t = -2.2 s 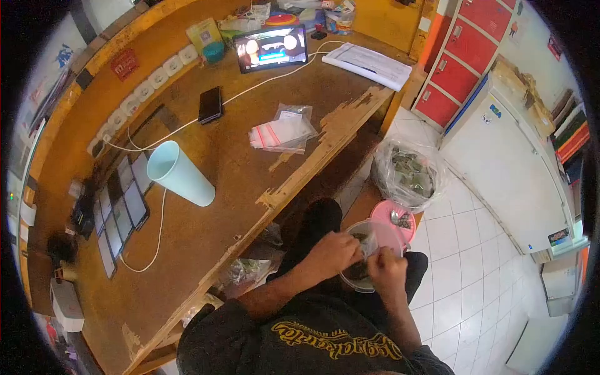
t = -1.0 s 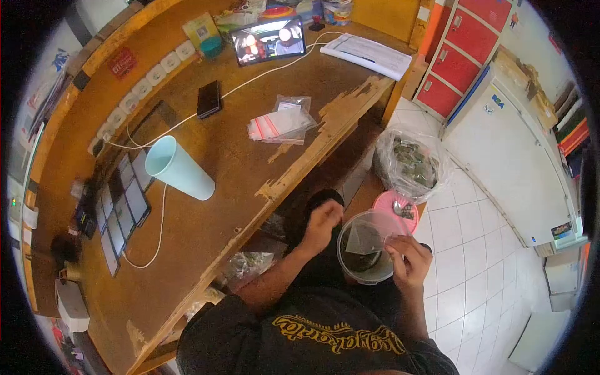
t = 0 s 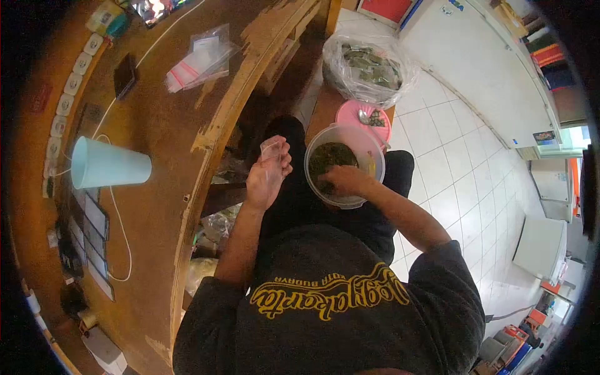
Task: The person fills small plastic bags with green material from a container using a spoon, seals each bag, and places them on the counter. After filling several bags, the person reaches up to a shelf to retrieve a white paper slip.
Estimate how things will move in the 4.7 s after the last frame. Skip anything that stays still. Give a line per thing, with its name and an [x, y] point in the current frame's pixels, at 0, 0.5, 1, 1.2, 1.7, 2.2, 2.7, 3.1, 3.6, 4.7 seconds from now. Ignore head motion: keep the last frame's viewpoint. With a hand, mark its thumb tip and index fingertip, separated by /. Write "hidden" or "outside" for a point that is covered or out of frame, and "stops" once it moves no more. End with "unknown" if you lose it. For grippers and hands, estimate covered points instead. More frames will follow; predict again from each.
small clear zip bag: [272, 161] [281, 155] [283, 156] [286, 157] [288, 158] [294, 158] [304, 160] [296, 164] [310, 163] [336, 158]
black-handled spoon: [325, 181] [328, 155] [342, 154] [343, 154] [329, 152] [358, 150] [328, 159] [338, 159] [369, 155] hidden
left hand: [261, 158]/[284, 139] [289, 159]/[290, 137] [294, 164]/[288, 140] [295, 163]/[291, 140] [300, 166]/[292, 142] [309, 167]/[300, 144] [319, 172]/[310, 145] [310, 173]/[298, 149] [324, 174]/[314, 148] [322, 148]/[331, 150]
right hand: [329, 186]/[320, 182] [328, 148]/[329, 145] [349, 136]/[342, 145] [351, 136]/[344, 144] [329, 141]/[328, 146] [378, 138]/[367, 143] [332, 148]/[333, 149] [340, 149]/[338, 155] [394, 143]/[383, 148] [337, 181]/[336, 174]

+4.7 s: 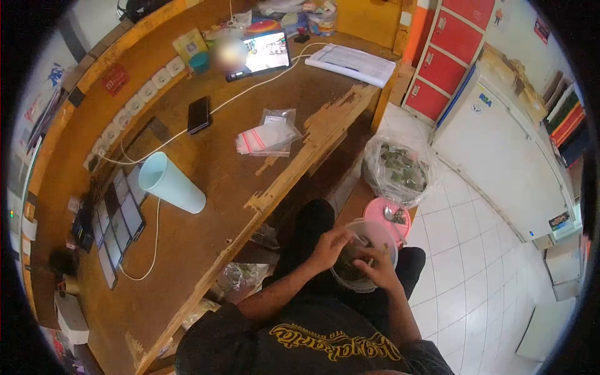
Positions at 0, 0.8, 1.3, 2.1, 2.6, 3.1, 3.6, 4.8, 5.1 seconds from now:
small clear zip bag: [357, 244] [365, 250] [360, 231] hidden hidden hidden hidden hidden hidden
small clear zip bag: hidden hidden hidden hidden [274, 129] [273, 113] [331, 221] [364, 237] [361, 239]
left hand: [348, 234]/[354, 237] [364, 250]/[364, 246] [349, 226]/[351, 227] [329, 231]/[332, 227] [329, 232]/[332, 229] [323, 224]/[327, 221] [320, 214]/[318, 211] [353, 249]/[354, 245] [354, 251]/[356, 245]
right hand: [354, 263]/[354, 257] [366, 255]/[369, 250] [369, 240]/[367, 236] [303, 142]/[304, 138] [278, 136]/[285, 134] [284, 116]/[286, 116] [333, 224]/[325, 219] [351, 251]/[362, 249] [351, 253]/[362, 253]

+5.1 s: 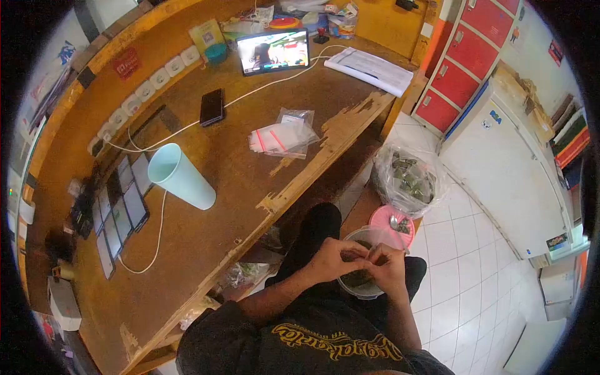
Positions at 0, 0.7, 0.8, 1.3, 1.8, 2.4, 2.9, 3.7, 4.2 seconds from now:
small clear zip bag: [371, 247] [368, 240] [367, 243] [376, 238] [369, 254] [360, 240] [324, 237] [326, 237] [338, 240]
black-handled spoon: hidden hidden hidden hidden hidden hidden [351, 272] [357, 244] [386, 254]
left hand: [365, 260]/[367, 254] [362, 250]/[360, 246] [361, 256]/[357, 251] [370, 241]/[369, 230] [374, 261]/[377, 240] [358, 254]/[363, 233] [327, 246]/[336, 224] [334, 246]/[332, 224] [346, 251]/[344, 230]
right hand: [360, 261]/[371, 262] [364, 255]/[369, 255] [362, 256]/[368, 257] [380, 249]/[386, 256] [370, 260]/[375, 255] [391, 250]/[392, 242] [352, 279]/[350, 273] [355, 246]/[355, 248] [397, 252]/[391, 252]

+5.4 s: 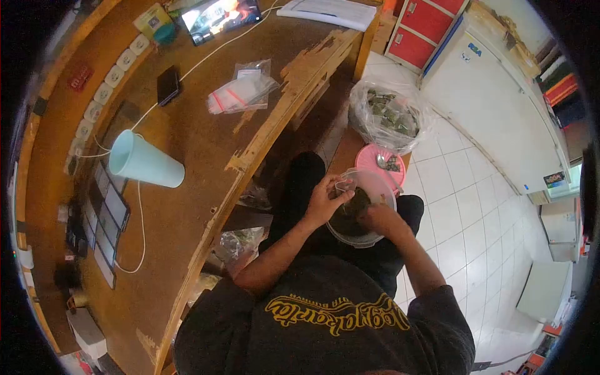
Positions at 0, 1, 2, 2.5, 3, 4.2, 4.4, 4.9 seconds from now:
small clear zip bag: [341, 189] [360, 199] [358, 192] [356, 190] [348, 184] hidden hidden hidden
small clear zip bag: hidden hidden hidden hidden hidden [258, 74] [286, 151] [339, 179]
left hand: [351, 195]/[345, 181] [342, 187]/[347, 189] [354, 193]/[353, 189] [357, 188]/[357, 187] [333, 173]/[340, 175] [276, 160]/[269, 141] [274, 145]/[265, 131] [335, 175]/[324, 170]
right hand: [365, 223]/[366, 220] [356, 208]/[357, 204] [359, 197]/[360, 192] [361, 192]/[364, 189] [359, 195]/[360, 192] [268, 82]/[265, 79] [293, 150]/[286, 148] [343, 181]/[344, 178]

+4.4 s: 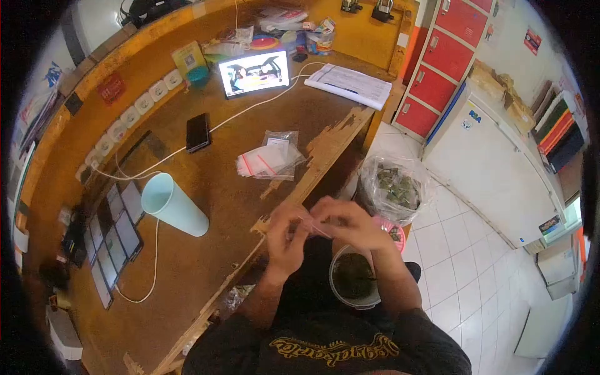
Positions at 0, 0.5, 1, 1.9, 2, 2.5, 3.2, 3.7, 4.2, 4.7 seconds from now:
small clear zip bag: [316, 226] [355, 251] [353, 242] [365, 255] [364, 258] [330, 247] [318, 254] [321, 257] [341, 259] [369, 267]
black-handled spoon: [367, 278] [367, 278] [367, 278] [367, 278] [367, 278] [368, 264] [356, 261] [369, 264] [385, 259] [395, 257]
left hand: [307, 220]/[300, 207] [354, 249]/[345, 244] [345, 248]/[338, 246] [353, 261]/[356, 244] [338, 251]/[346, 248] [330, 248]/[343, 240] [321, 257]/[327, 246] [324, 259]/[327, 245] [346, 269]/[347, 249] [372, 274]/[372, 256]
right hand: [322, 227]/[316, 223] [357, 253]/[359, 251] [362, 252]/[368, 251] [382, 264]/[382, 259] [389, 263]/[388, 261] [368, 259]/[368, 254] [355, 264]/[357, 265] [370, 252]/[369, 253] [397, 248]/[394, 252] [408, 250]/[406, 250]

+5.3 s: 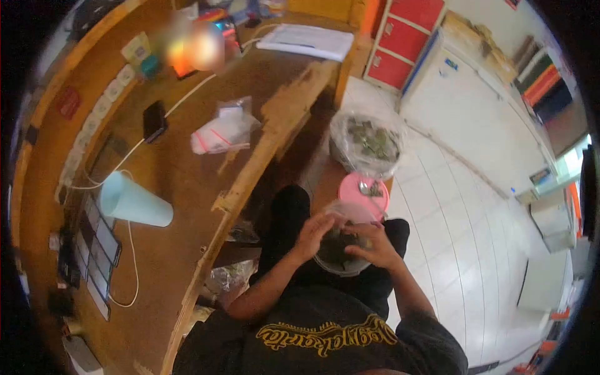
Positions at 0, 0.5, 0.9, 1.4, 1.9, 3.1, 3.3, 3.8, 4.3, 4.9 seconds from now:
small clear zip bag: [337, 223] [344, 226] [330, 215] [368, 155] hidden hidden hidden hidden hidden hidden
small clear zip bag: hidden hidden hidden hidden hidden [302, 202] [330, 220] [335, 224] [335, 216] [334, 231]
left hand: [334, 221]/[340, 216] [337, 225]/[339, 223] [331, 218]/[329, 214] [304, 176]/[305, 170] [310, 198]/[301, 192] [297, 205]/[288, 190] [329, 231]/[327, 217] [336, 236]/[329, 229] [329, 232]/[323, 226] [340, 241]/[344, 218]
right hand: [350, 247]/[347, 235] [351, 232]/[351, 226] [336, 226]/[338, 221] [377, 156]/[375, 151] [263, 80]/[259, 60] [307, 217]/[299, 208] [343, 224]/[335, 217] [336, 238]/[338, 237] [346, 226]/[350, 229] [343, 236]/[351, 233]

